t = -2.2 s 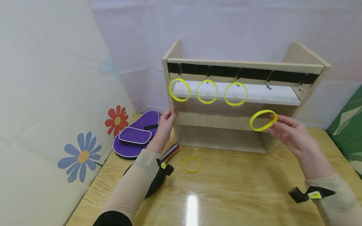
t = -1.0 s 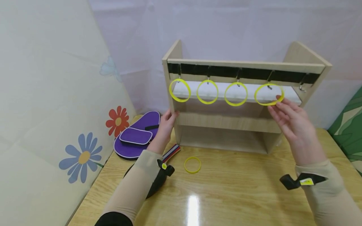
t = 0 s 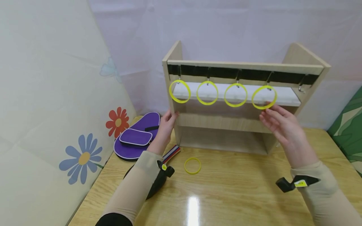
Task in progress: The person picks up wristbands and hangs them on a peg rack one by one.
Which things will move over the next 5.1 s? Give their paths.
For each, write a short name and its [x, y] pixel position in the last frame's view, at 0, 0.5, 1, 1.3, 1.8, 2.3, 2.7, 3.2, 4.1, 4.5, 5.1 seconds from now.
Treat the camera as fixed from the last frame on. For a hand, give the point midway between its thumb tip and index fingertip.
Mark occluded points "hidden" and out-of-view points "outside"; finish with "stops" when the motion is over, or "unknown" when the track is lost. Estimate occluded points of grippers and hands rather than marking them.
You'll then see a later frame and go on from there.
right hand: [252, 108] [241, 119] [220, 135] [212, 142] [204, 149] [199, 155] [197, 157] [196, 159] [192, 160] [190, 161] [188, 161]

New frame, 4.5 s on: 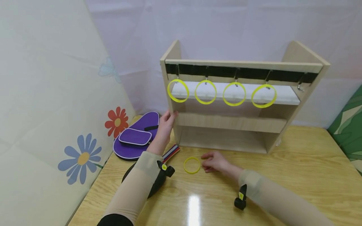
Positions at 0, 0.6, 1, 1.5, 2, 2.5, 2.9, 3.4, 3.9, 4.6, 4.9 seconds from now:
yellow silicone wristband: [192, 165] [191, 165] [191, 165] [191, 165] [192, 168] [196, 167] [207, 164] [217, 155] [229, 146] [247, 135] [258, 130]
right hand: [189, 160] [187, 161] [186, 161] [185, 162] [187, 163] [191, 162] [200, 158] [213, 150] [223, 144] [244, 136] [256, 132]

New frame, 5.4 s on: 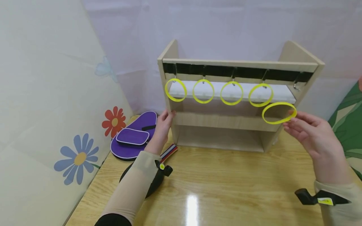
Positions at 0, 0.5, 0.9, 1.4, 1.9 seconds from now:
yellow silicone wristband: [279, 113] [297, 95] [295, 96] [292, 98] [291, 97]
right hand: [277, 117] [294, 101] [292, 103] [284, 104] [281, 105]

